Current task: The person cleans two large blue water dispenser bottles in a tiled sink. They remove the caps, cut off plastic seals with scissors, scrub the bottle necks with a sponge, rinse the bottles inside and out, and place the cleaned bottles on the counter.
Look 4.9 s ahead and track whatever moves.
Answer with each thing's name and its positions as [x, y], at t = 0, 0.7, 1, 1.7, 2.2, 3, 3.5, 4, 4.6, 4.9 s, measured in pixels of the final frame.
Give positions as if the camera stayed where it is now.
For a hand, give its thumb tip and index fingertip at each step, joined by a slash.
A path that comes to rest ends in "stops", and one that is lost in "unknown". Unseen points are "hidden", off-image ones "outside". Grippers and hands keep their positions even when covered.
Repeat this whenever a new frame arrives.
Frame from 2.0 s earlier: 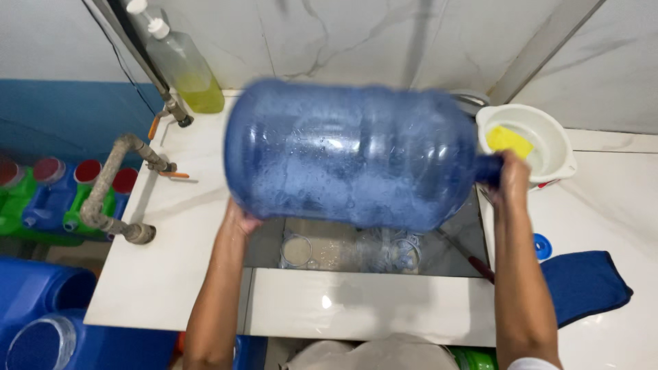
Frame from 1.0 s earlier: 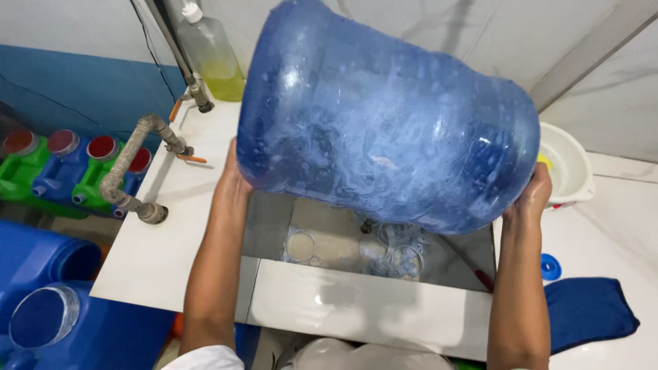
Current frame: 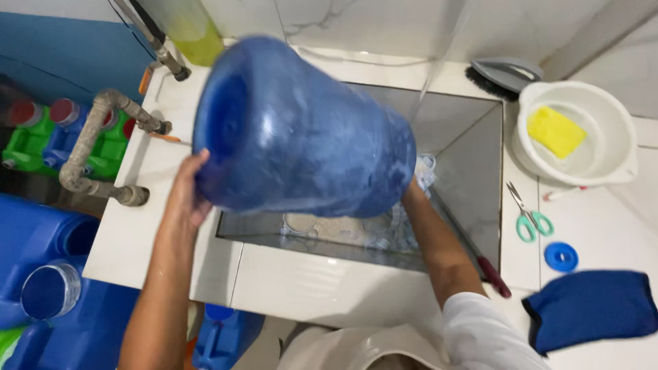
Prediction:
large blue water bottle: [303, 139] [319, 173] [338, 172] [405, 191] [379, 162] [370, 156] [356, 156] [362, 158] [360, 178] [383, 161]
orange valve lever: [170, 139] [170, 139] [170, 139] [172, 135] [131, 118] stops
left hand: [205, 153]/[213, 150] [267, 181]/[246, 177] [297, 177]/[274, 172] [156, 113]/[175, 114] [332, 121]/[322, 114] [398, 131]/[372, 107] [377, 122]/[348, 108] [381, 147]/[372, 119] [327, 160]/[315, 160] [355, 137]/[334, 136]
right hand: [389, 136]/[374, 137] [371, 170]/[355, 169] [394, 177]/[378, 184] [443, 163]/[460, 136] [410, 126]/[427, 115] [417, 89]/[408, 98] [417, 91]/[411, 102] [407, 83]/[401, 91] [384, 165]/[412, 144] [419, 152]/[446, 136]

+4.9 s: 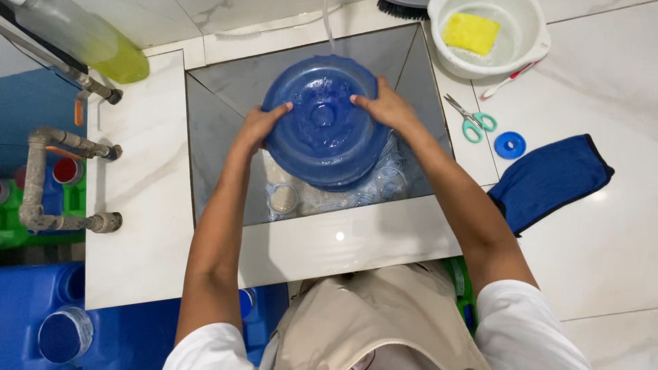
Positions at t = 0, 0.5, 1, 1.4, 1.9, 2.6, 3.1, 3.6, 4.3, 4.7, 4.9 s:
large blue water bottle: [326, 121] [309, 125] [343, 118] [327, 126] [339, 123] [347, 128] [345, 113] [327, 120] [351, 115] [351, 119] [347, 119]
orange valve lever: [64, 152] [64, 152] [64, 152] [64, 152] [58, 147] [123, 156] [123, 156] [88, 148] [124, 152] [87, 152] [67, 153]
left hand: [289, 105]/[274, 114] [268, 110]/[262, 119] [310, 93]/[288, 95] [292, 107]/[275, 106] [93, 127]/[35, 144] [270, 119]/[276, 120] [103, 132]/[60, 125] [120, 134]/[78, 132] [147, 153]/[145, 143] [81, 147]/[70, 135] [132, 131]/[124, 129]
right hand: [354, 100]/[378, 78] [327, 98]/[352, 76] [372, 95]/[396, 79] [352, 102]/[375, 85] [363, 101]/[383, 85] [376, 110]/[403, 95] [373, 87]/[404, 74] [346, 89]/[372, 66] [382, 92]/[407, 75] [381, 97]/[401, 79] [371, 92]/[393, 74]

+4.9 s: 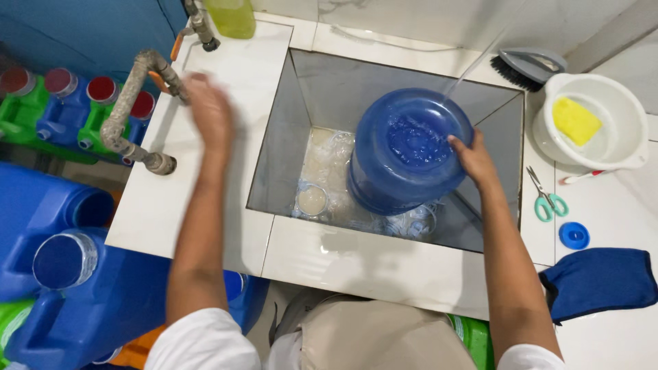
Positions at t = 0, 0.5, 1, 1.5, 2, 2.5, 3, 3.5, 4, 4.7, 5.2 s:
large blue water bottle: [411, 149] [407, 156] [375, 140] [387, 142] [385, 139] [383, 136] [383, 141] [398, 148] [426, 156] [417, 156] [412, 164]
orange valve lever: [158, 80] [158, 80] [158, 80] [158, 80] [158, 80] [158, 80] [158, 80] [158, 80] [158, 80] [190, 97] [202, 102]
left hand: [216, 84]/[208, 78] [379, 137]/[371, 112] [402, 111]/[388, 89] [425, 120]/[412, 94] [419, 123]/[404, 100] [417, 112]/[390, 92] [415, 123]/[394, 100] [425, 141]/[412, 106] [319, 100]/[304, 84] [211, 96]/[194, 79] [381, 114]/[372, 117]
right hand: [448, 135]/[471, 125] [423, 128]/[440, 108] [438, 81]/[426, 88] [443, 77]/[433, 87] [436, 80]/[429, 92] [433, 79]/[426, 90] [428, 75]/[421, 85] [428, 63]/[422, 65] [431, 147]/[439, 126] [405, 168]/[407, 148] [440, 177]/[478, 160]

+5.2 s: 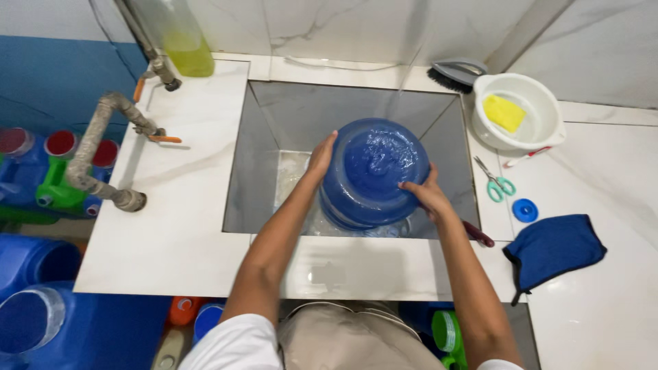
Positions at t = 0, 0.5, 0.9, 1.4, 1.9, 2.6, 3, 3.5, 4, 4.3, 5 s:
large blue water bottle: [374, 173] [406, 51] [353, 63] [263, 52] [321, 43] [341, 56] [433, 79] [443, 98] outside outside outside
left hand: [338, 130]/[332, 136] [256, 47]/[269, 43] [245, 122]/[276, 125] [272, 106]/[304, 99] [280, 103]/[311, 97] [296, 103]/[325, 101] [316, 114]/[341, 113] [364, 117]/[387, 118] outside outside outside
right hand: [400, 180]/[432, 161] [506, 70]/[455, 40] [384, 108]/[350, 115] [367, 83]/[342, 81] [387, 60]/[374, 49] [460, 55]/[447, 36] [518, 70]/[496, 45] outside outside outside outside

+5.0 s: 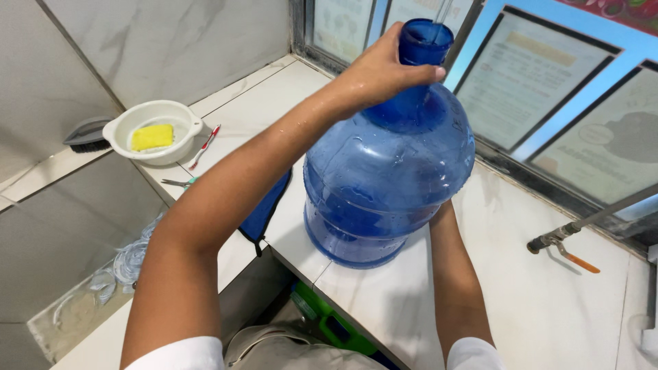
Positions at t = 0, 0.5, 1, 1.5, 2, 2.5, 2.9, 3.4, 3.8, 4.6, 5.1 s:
large blue water bottle: [389, 164] [392, 164] [336, 230] stops
blue bottle cap: [222, 188] [222, 188] [225, 187] [228, 187] [27, 195] [35, 197] [41, 200] [158, 227] [381, 280] hidden hidden
left hand: [442, 79]/[420, 37] [446, 76]/[423, 34] [291, 90]/[296, 83] [241, 185]/[239, 179] [59, 179]/[59, 177] [48, 176]/[70, 176] [60, 186]/[63, 186] [137, 208]/[140, 211] [252, 236]/[251, 229] outside outside
right hand: [436, 146]/[418, 143] [433, 141]/[417, 140] [429, 239]/[422, 246] [273, 245]/[271, 251] [26, 183]/[37, 187] [36, 190]/[48, 190] [42, 200]/[34, 187] [172, 231]/[179, 223] [389, 282]/[390, 269] outside outside

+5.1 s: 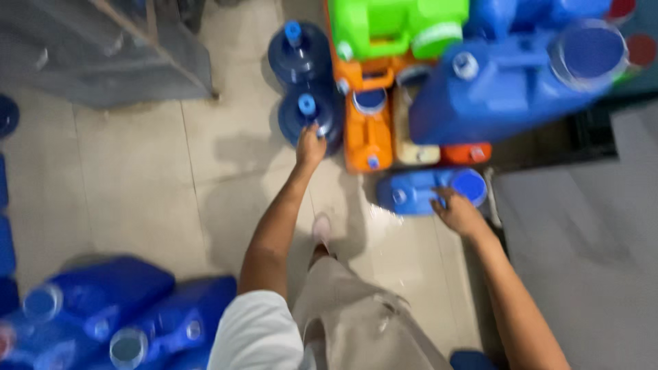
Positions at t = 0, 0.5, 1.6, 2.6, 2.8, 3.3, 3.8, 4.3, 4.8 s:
large blue water bottle: [311, 120] [311, 123] outside outside outside outside outside outside outside
light blue bottle cap: [306, 104] [306, 112] hidden outside outside outside outside outside outside
left hand: [329, 130]/[321, 116] [313, 122]/[318, 98] outside outside outside outside outside outside outside
right hand: [432, 202]/[433, 191] [390, 170]/[392, 161] outside outside outside outside outside outside outside

